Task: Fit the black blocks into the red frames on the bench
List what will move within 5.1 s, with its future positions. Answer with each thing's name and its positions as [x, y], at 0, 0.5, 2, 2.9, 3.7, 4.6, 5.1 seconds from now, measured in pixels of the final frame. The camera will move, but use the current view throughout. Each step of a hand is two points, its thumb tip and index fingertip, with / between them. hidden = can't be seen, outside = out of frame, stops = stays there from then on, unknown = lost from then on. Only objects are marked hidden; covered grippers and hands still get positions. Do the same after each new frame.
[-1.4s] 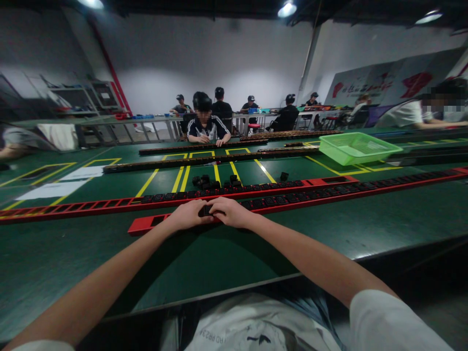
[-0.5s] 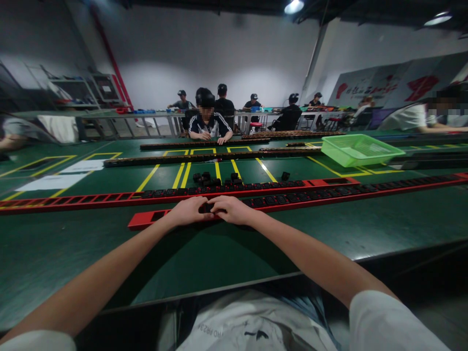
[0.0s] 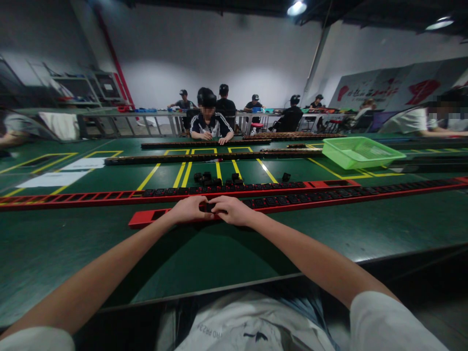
left hand: [215, 216]/[208, 207] [216, 215]/[208, 208] [215, 215]/[209, 208] [215, 215]/[209, 208] [209, 204]/[208, 210] stops
right hand: [217, 213]/[213, 216] [216, 213]/[211, 214] [216, 214]/[212, 214] [215, 212]/[212, 215] [216, 212]/[211, 213] [216, 212]/[212, 215] [230, 185]/[227, 182]

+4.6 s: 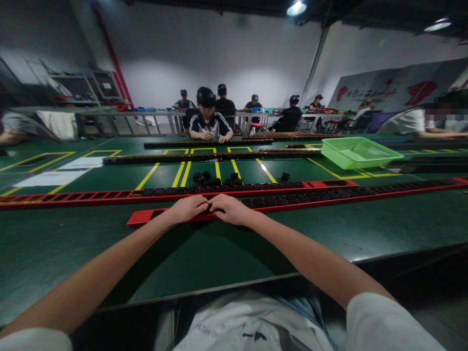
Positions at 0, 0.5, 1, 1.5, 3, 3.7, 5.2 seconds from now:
left hand: [209, 205]/[206, 210] [209, 203]/[206, 209] [209, 202]/[206, 209] [209, 202]/[206, 209] [213, 213]/[214, 205] [211, 208]/[211, 200] [208, 204]/[210, 196]
right hand: [214, 211]/[210, 214] [229, 184]/[226, 182] [236, 179]/[235, 179] [235, 180]/[233, 179] [234, 181]/[232, 180] [234, 181]/[233, 180] [226, 189]/[229, 183]

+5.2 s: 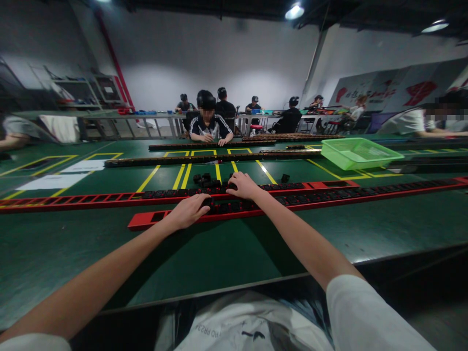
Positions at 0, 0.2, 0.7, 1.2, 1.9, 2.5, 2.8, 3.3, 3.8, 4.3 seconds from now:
small black block: [205, 203] [206, 203] [206, 204] [206, 204] [206, 204] [204, 190] [207, 186] [207, 188] stops
left hand: [208, 206]/[211, 198] [209, 207]/[211, 199] [210, 209]/[212, 200] [211, 209]/[212, 200] [211, 209]/[213, 200] [208, 195]/[206, 185] [209, 191]/[209, 183] [209, 191]/[210, 184] stops
right hand: [226, 191]/[229, 185] [226, 195]/[226, 185] [227, 199]/[224, 185] [237, 198]/[231, 184] [277, 194]/[271, 186] [280, 177]/[275, 176] [248, 172]/[245, 173] [237, 182]/[233, 177] [238, 180]/[233, 180] [247, 179]/[245, 177]

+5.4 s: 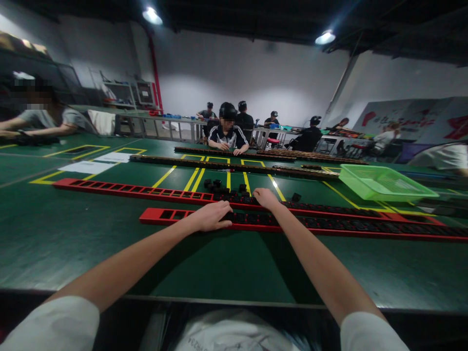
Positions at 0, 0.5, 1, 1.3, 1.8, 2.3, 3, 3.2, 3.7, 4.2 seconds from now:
small black block: hidden hidden [208, 184] [208, 184] [208, 184] [208, 184] [208, 187] [206, 186] [206, 192] [207, 194]
left hand: [232, 223]/[232, 214] [232, 222]/[232, 215] [233, 222]/[232, 214] [233, 222]/[232, 214] [228, 205]/[229, 205] [221, 195]/[226, 190] [211, 185]/[210, 182] [206, 191]/[209, 181] [206, 197]/[210, 194] [207, 198]/[213, 196]

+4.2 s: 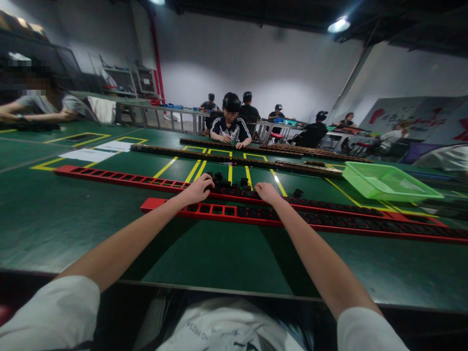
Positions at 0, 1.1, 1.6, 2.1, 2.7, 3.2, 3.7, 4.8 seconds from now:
left hand: [209, 191]/[215, 189] [208, 189]/[215, 186] [209, 186]/[213, 183] [210, 187]/[214, 184] [215, 191]/[220, 185] [215, 195]/[223, 189] [216, 197]/[224, 190] [206, 198]/[207, 189]

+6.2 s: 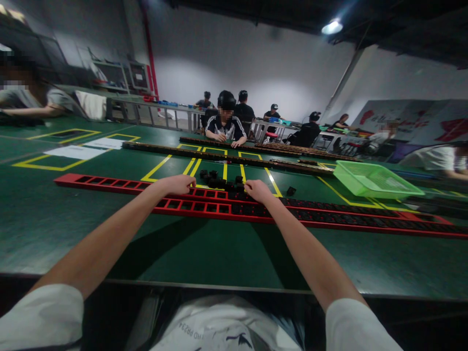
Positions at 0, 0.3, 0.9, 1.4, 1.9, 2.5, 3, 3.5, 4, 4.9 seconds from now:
small black block: hidden [242, 185] [242, 185] [245, 186] [248, 180] [246, 183] [242, 183] [236, 191] [235, 193] [232, 195]
left hand: [187, 192]/[193, 189] [190, 190]/[189, 191] [198, 190]/[194, 194] [203, 191]/[197, 195] stops
right hand: [245, 186]/[246, 190] [246, 186]/[246, 189] [241, 188]/[239, 180] [244, 190]/[242, 185] [250, 178]/[246, 175] [243, 188]/[243, 182] [234, 185]/[235, 185] [230, 189]/[232, 192] [231, 189]/[230, 191] [228, 193]/[227, 193]

